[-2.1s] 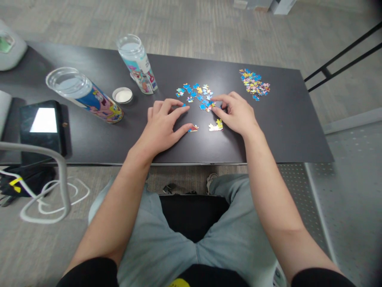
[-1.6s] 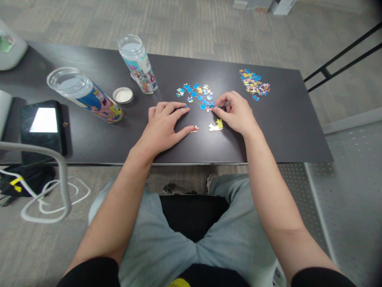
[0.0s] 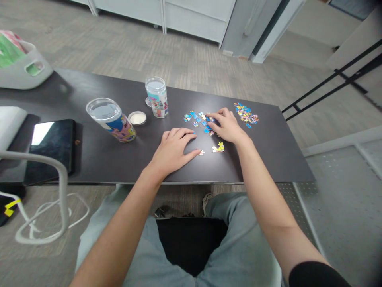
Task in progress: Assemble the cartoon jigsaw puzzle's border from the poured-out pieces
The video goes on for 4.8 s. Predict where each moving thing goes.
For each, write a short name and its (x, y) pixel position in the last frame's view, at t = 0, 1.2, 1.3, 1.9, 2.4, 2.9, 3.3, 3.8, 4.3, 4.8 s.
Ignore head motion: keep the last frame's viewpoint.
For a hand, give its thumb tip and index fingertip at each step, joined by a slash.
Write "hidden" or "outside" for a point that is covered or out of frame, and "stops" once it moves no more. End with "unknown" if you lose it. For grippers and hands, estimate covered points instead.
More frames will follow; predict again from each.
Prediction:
white and blue puzzle piece: (196, 124) (194, 128) (194, 128) (204, 139) (204, 140) (211, 149) stops
left hand: (199, 150)/(198, 140) (197, 146)/(193, 129) (197, 147)/(193, 130) (197, 148)/(201, 142) (204, 143)/(203, 140) (205, 150)/(208, 149) (209, 150)/(210, 148) (200, 153)/(200, 151) (199, 150)/(199, 149) (197, 148)/(196, 148)
right hand: (209, 123)/(205, 115) (206, 133)/(203, 120) (212, 129)/(208, 119) (213, 128)/(206, 127) (216, 138)/(215, 136) (217, 137)/(216, 130) (214, 139)/(215, 131) (210, 150)/(213, 134) (209, 151)/(212, 133) (217, 125)/(217, 117)

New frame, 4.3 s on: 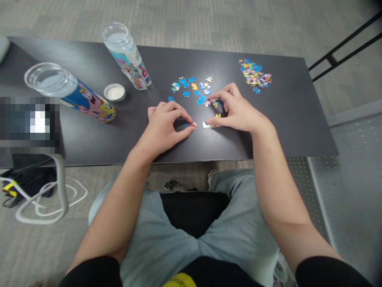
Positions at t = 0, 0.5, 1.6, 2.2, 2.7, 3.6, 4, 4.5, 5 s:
pink and white puzzle piece: hidden (208, 103) (204, 111) (200, 117) (199, 123) (199, 125) (200, 125) stops
left hand: (191, 126)/(191, 126) (189, 125)/(189, 125) (191, 127)/(190, 126) (192, 127)/(190, 125) (191, 127)/(191, 125) (193, 126)/(191, 125) (193, 128)/(191, 125) (195, 128)/(196, 122) (202, 127)/(204, 124)
right hand: (204, 127)/(208, 104) (211, 94)/(213, 83) (201, 118)/(205, 110) (196, 119)/(201, 111) (195, 125)/(199, 114) (197, 129)/(199, 118) (199, 134)/(199, 124) (207, 126)/(211, 117) (204, 128)/(210, 119)

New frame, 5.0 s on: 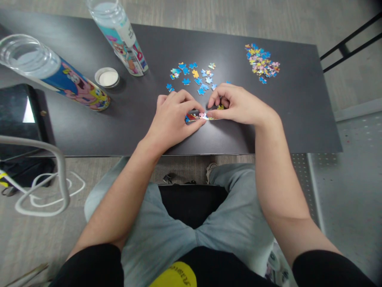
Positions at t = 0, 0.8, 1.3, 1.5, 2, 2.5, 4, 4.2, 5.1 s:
left hand: (202, 119)/(204, 116) (188, 119)/(189, 118) (193, 120)/(195, 119) (194, 119)/(195, 118) (198, 119)/(197, 117) (194, 121)/(192, 114) (194, 116)/(194, 114) (192, 115)/(192, 114) (165, 96)/(171, 94)
right hand: (204, 120)/(211, 110) (204, 118)/(210, 110) (203, 118)/(210, 110) (203, 118)/(210, 110) (202, 118)/(210, 110) (196, 120)/(205, 111) (196, 113)/(207, 108) (208, 97)/(221, 96) (219, 89)/(222, 90)

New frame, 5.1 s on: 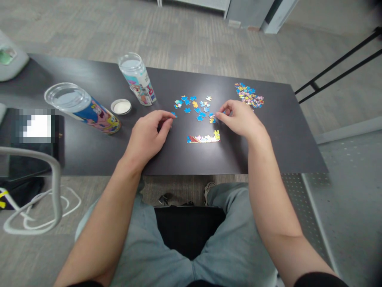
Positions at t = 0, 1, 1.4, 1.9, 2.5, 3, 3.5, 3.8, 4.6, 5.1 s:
yellow and white puzzle corner section: (215, 137) (215, 137) (215, 137) (215, 137) (215, 137) (215, 137) (215, 137) (215, 137) (216, 138) (224, 139)
red and blue puzzle edge section: (192, 140) (192, 140) (192, 140) (192, 140) (192, 140) (192, 140) (192, 140) (192, 140) (193, 141) (200, 141)
white and blue puzzle piece: (207, 139) (207, 139) (207, 139) (207, 139) (207, 139) (207, 139) (207, 139) (207, 139) (208, 139) (215, 140)
pink and white puzzle piece: (201, 139) (201, 139) (201, 139) (201, 139) (201, 139) (201, 139) (201, 139) (201, 139) (202, 139) (209, 140)
left hand: (170, 122)/(175, 120) (184, 126)/(183, 108) (186, 130)/(187, 115) (185, 130)/(184, 112) (186, 129)/(184, 112) (186, 130)/(185, 112) (189, 133)/(184, 111) (190, 136)/(184, 111) (181, 125)/(179, 110) (181, 126)/(184, 110)
right hand: (216, 116)/(218, 116) (217, 111)/(217, 108) (213, 108)/(209, 100) (228, 115)/(225, 110) (214, 121)/(213, 118) (215, 120)/(211, 120) (213, 123)/(210, 120) (214, 120)/(211, 120) (212, 138)/(211, 115) (219, 135)/(217, 117)

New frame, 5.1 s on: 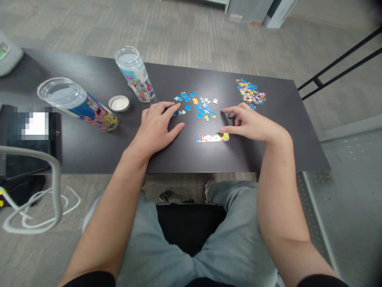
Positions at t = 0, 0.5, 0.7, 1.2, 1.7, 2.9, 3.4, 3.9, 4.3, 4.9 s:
left hand: (181, 124)/(184, 108) (187, 129)/(189, 114) (187, 129)/(189, 113) (186, 129)/(188, 113) (186, 128)/(183, 108) (187, 125)/(180, 103) (190, 126)/(186, 105) (183, 117)/(170, 89) (178, 120)/(179, 108) (195, 135)/(196, 120)
right hand: (219, 133)/(217, 115) (200, 119)/(203, 104) (210, 117)/(211, 107) (223, 117)/(221, 111) (218, 114)/(212, 104) (213, 112)/(203, 106) (213, 111)/(206, 99) (212, 113)/(204, 107) (217, 108)/(213, 102) (210, 116)/(207, 105)

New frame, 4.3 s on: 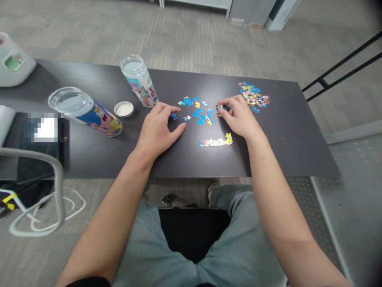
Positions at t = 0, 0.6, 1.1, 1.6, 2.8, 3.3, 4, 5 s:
blue and orange-yellow puzzle piece: (209, 122) (209, 122) (209, 122) (209, 122) (195, 133) (188, 139) (184, 144) (184, 142)
left hand: (182, 124)/(182, 112) (198, 138)/(199, 124) (195, 136)/(198, 118) (193, 136)/(198, 122) (188, 130)/(195, 132) (185, 139)/(182, 137) (185, 140)/(177, 139) (184, 139)/(178, 138)
right hand: (220, 112)/(216, 105) (213, 119)/(210, 109) (211, 120)/(209, 109) (217, 114)/(214, 106) (208, 123)/(206, 120) (219, 115)/(217, 110) (216, 121)/(217, 114) (206, 112)/(206, 106)

